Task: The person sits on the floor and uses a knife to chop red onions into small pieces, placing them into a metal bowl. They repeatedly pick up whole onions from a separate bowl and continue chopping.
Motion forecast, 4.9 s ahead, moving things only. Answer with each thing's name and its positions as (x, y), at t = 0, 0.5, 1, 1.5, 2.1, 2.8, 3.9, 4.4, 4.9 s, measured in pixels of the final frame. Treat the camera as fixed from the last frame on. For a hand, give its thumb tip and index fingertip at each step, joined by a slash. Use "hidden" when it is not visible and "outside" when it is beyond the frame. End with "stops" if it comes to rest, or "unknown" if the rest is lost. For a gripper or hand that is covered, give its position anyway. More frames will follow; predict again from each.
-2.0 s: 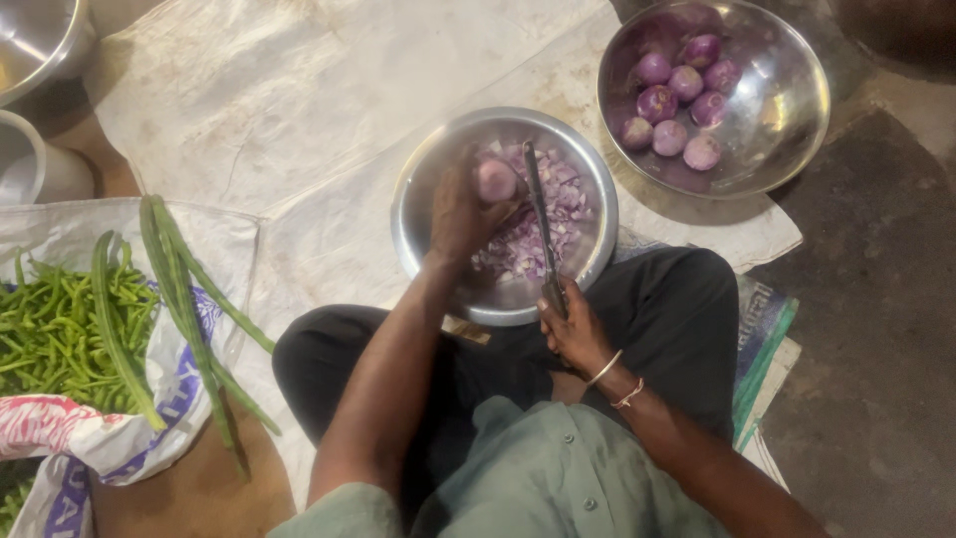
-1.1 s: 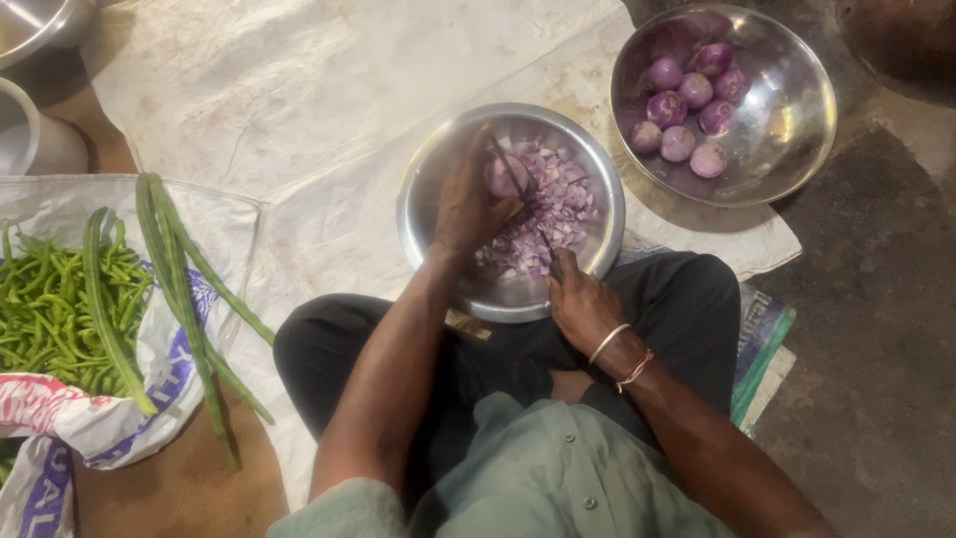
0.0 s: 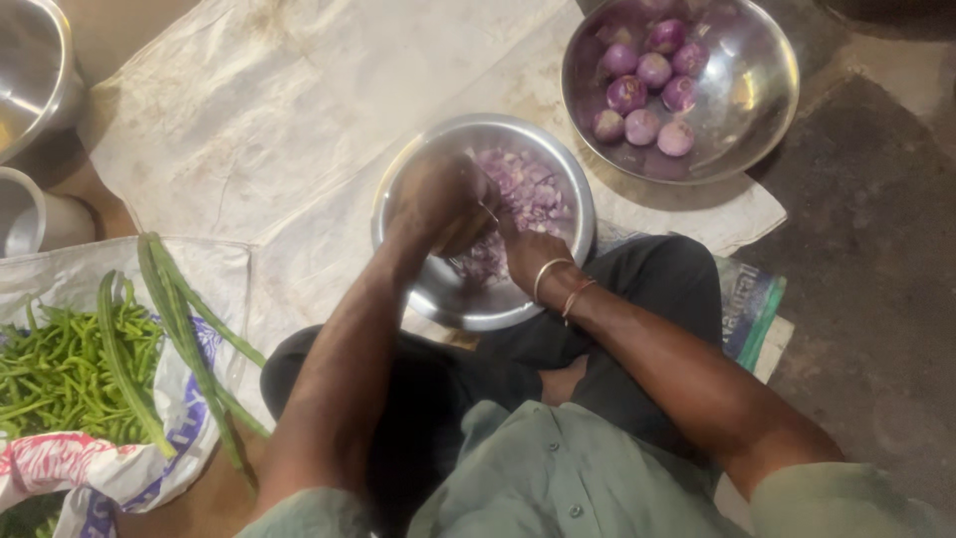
dark-bladed kitchen knife: (490, 214) (495, 214) (480, 204) (551, 171) (539, 176) (522, 201) (503, 204) stops
left hand: (487, 184)/(472, 184) (487, 193)/(470, 168) (496, 221)/(466, 190) (503, 220)/(477, 164) (507, 192)/(478, 146) (493, 192)/(481, 150) (489, 196)/(483, 182) (485, 191)/(478, 168) (490, 197)/(476, 188)
right hand: (519, 243)/(514, 216) (514, 238)/(514, 222) (511, 261)/(514, 232) (553, 241)/(568, 215) (546, 246)/(557, 225) (548, 246)/(556, 221) (521, 220)/(524, 211) (528, 229)/(529, 215) (518, 219)/(520, 213)

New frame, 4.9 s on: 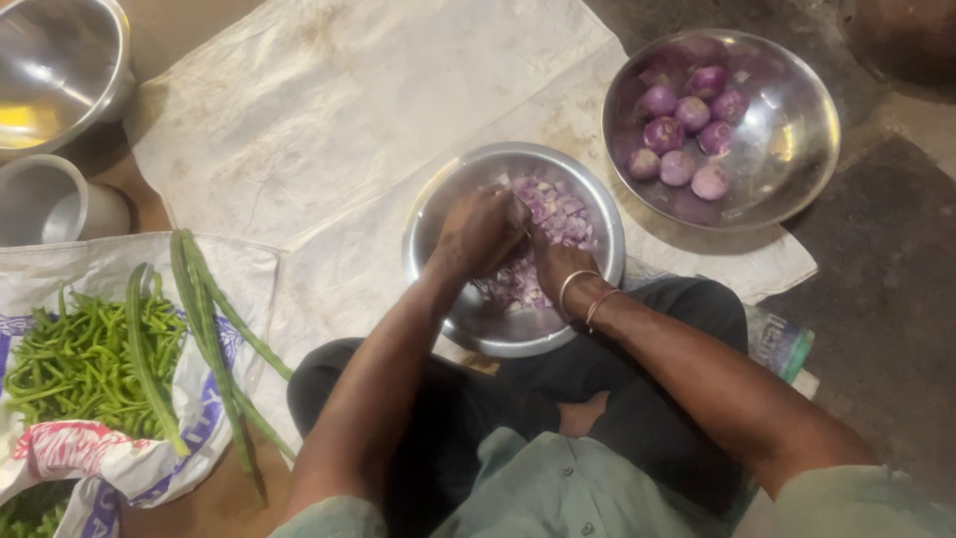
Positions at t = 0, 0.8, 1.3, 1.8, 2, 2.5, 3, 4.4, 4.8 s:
dark-bladed kitchen knife: (527, 226) (523, 233) (522, 236) (544, 200) (541, 204) (524, 208) (523, 211) (521, 227) (530, 235)
left hand: (518, 221)/(505, 211) (525, 215)/(501, 194) (531, 222)/(507, 198) (509, 229)/(523, 186) (511, 218)/(510, 201) (520, 225)/(506, 192) (506, 220)/(501, 188) (519, 219)/(489, 186) (513, 218)/(490, 184)
right hand: (542, 244)/(544, 239) (540, 253)/(546, 252) (541, 260)/(539, 245) (552, 263)/(562, 242) (547, 268)/(557, 247) (534, 274)/(547, 244) (540, 273)/(552, 245) (537, 276)/(540, 254) (548, 298)/(562, 274)

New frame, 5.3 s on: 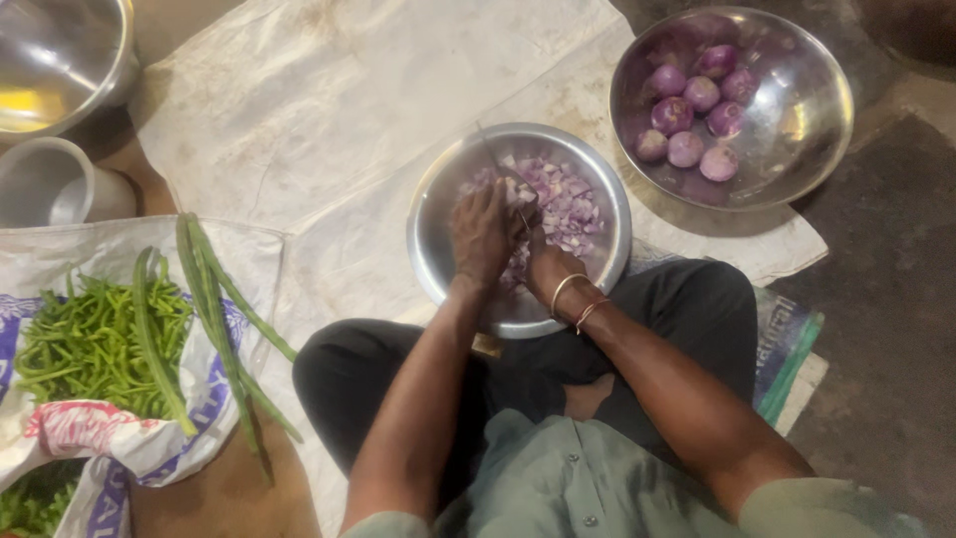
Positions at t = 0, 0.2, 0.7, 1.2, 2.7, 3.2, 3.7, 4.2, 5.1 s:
dark-bladed kitchen knife: (518, 206) (525, 218) (526, 227) (532, 229) (531, 227) (524, 228) (537, 238) (522, 225) (545, 246)
left hand: (529, 212)/(499, 179) (526, 210)/(499, 176) (523, 211)/(496, 180) (512, 207)/(496, 183) (502, 208)/(501, 199) (502, 209)/(499, 193) (505, 208)/(497, 203) (503, 205)/(497, 194) (509, 207)/(502, 180)
right hand: (534, 260)/(542, 240) (540, 275)/(551, 253) (544, 287)/(558, 266) (550, 290)/(566, 277) (550, 288)/(563, 267) (543, 287)/(552, 269) (560, 299)/(572, 282) (551, 275)/(550, 255) (564, 309)/(577, 285)

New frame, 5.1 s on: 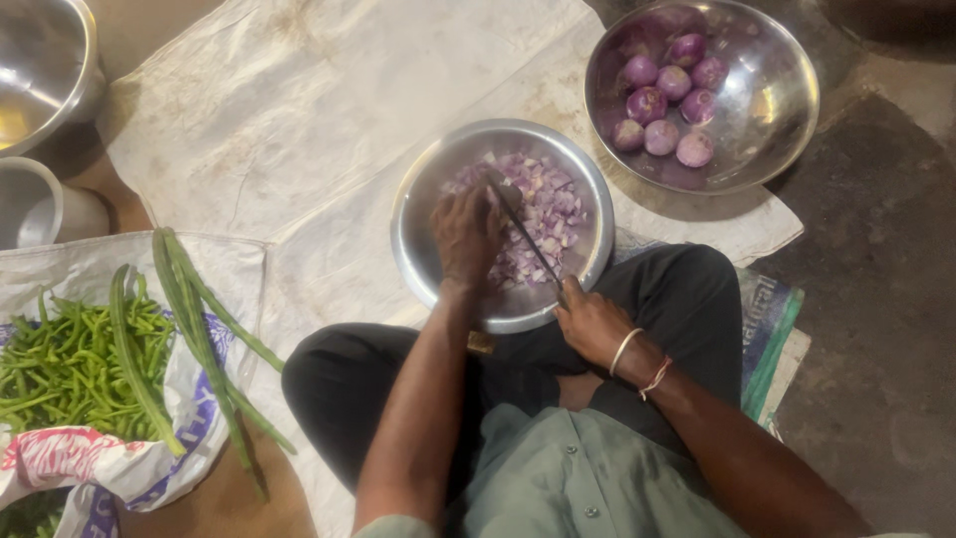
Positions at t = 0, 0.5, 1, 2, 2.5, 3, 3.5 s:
dark-bladed kitchen knife: (535, 247) (517, 234) (532, 269) (538, 283) (550, 247) (537, 224) (532, 198)
peeled red onion: (491, 196) (490, 198) (494, 197) (455, 185) (494, 199) (498, 195) (494, 188)
left hand: (496, 209)/(488, 181) (494, 208)/(489, 190) (490, 202)/(478, 174) (472, 190)/(434, 173) (508, 215)/(478, 166) (519, 214)/(466, 156) (494, 187)/(496, 171)
right hand: (556, 309)/(568, 285) (540, 295)/(549, 273) (557, 329)/(565, 308) (562, 345)/(573, 310) (562, 311)/(575, 281) (557, 274)/(566, 249) (573, 248)/(581, 224)

